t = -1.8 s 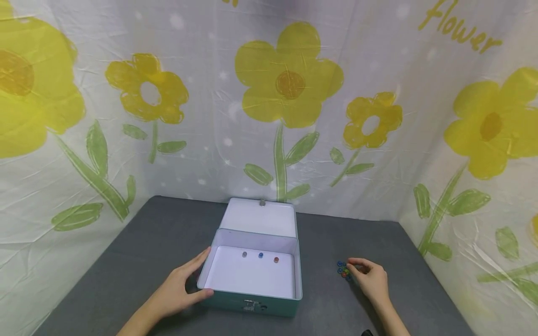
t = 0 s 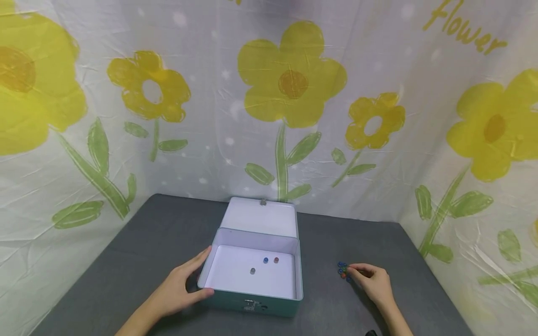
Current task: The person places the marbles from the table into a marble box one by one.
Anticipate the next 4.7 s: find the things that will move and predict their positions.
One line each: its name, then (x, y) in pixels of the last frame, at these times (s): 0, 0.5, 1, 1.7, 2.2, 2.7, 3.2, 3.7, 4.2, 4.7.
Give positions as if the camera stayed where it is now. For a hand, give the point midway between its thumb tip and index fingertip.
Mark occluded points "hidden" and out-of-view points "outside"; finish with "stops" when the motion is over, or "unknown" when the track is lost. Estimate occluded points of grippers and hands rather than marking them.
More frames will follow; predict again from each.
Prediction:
yellow-green marble: (347, 270) (346, 263) (337, 251) (317, 235) (301, 230) (287, 228) (272, 231) (263, 236) (255, 246) (252, 266)
right hand: (342, 267) (340, 259) (332, 250) (312, 235) (298, 229) (284, 227) (269, 230) (259, 236) (251, 245) (251, 245)

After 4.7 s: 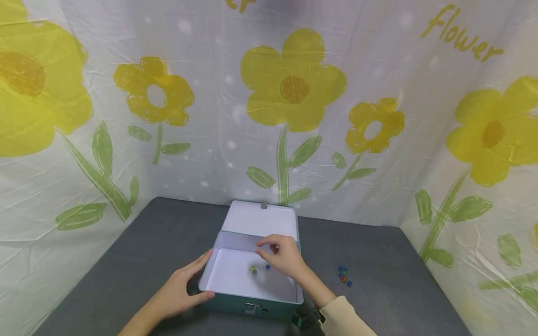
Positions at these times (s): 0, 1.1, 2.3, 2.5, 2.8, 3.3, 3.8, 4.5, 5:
blue marble: (349, 284) (349, 284) (349, 284) (349, 284) (349, 284) (348, 283) (347, 282) (350, 278) (350, 272)
right hand: (252, 247) (294, 246) (345, 269) (347, 272) (348, 277) (345, 279) (343, 282) (345, 277) (345, 270)

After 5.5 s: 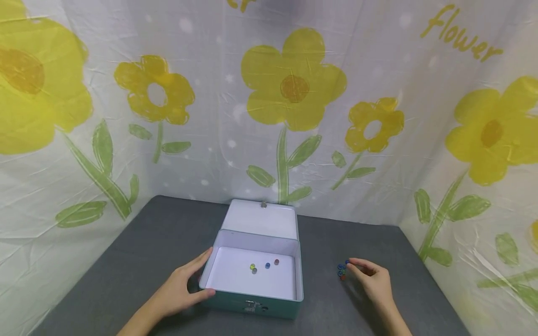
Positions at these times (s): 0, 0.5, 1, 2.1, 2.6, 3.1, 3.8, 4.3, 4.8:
blue marble: (347, 262) (337, 254) (324, 248) (302, 233) (290, 231) (277, 231) (267, 233) (258, 239) (249, 257)
right hand: (342, 260) (332, 255) (320, 248) (299, 236) (286, 233) (275, 233) (263, 238) (255, 242) (251, 249)

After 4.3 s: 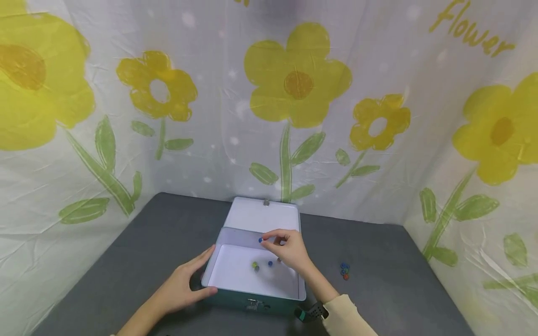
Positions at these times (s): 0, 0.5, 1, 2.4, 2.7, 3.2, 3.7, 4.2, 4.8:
blue marble: (261, 240) (260, 271) stops
right hand: (257, 240) (254, 248) (260, 244) (324, 249) (333, 252) (338, 262) (338, 265) (338, 267) (342, 271)

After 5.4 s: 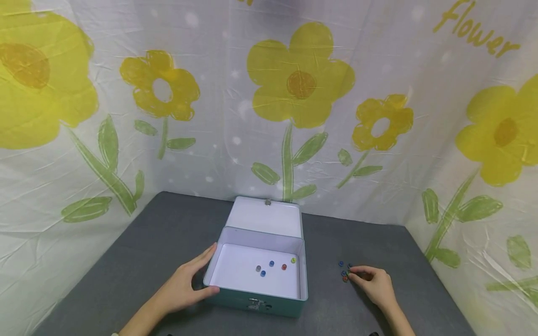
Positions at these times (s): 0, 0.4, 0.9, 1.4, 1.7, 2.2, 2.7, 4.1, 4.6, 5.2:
clear green marble: (348, 272) (348, 269) (350, 260) (344, 252) (331, 249) (311, 243) (297, 238) (264, 240) (242, 275) (242, 275)
right hand: (344, 272) (343, 267) (345, 256) (339, 250) (326, 246) (307, 240) (292, 237) (259, 238) (259, 238) (275, 239)

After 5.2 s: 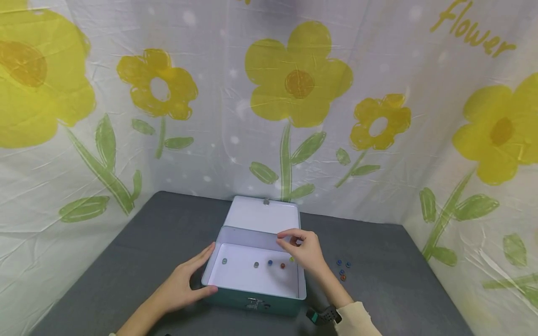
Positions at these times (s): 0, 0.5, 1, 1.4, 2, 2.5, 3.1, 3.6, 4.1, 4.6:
dark blue glass marble: (348, 265) (348, 265) (348, 265) (348, 265) (348, 266) (342, 269) (336, 269) (335, 268) (337, 261) (333, 253)
right hand: (273, 238) (307, 237) (340, 245) (344, 259) (342, 268) (338, 270) (332, 270) (330, 267) (332, 262) (326, 254)

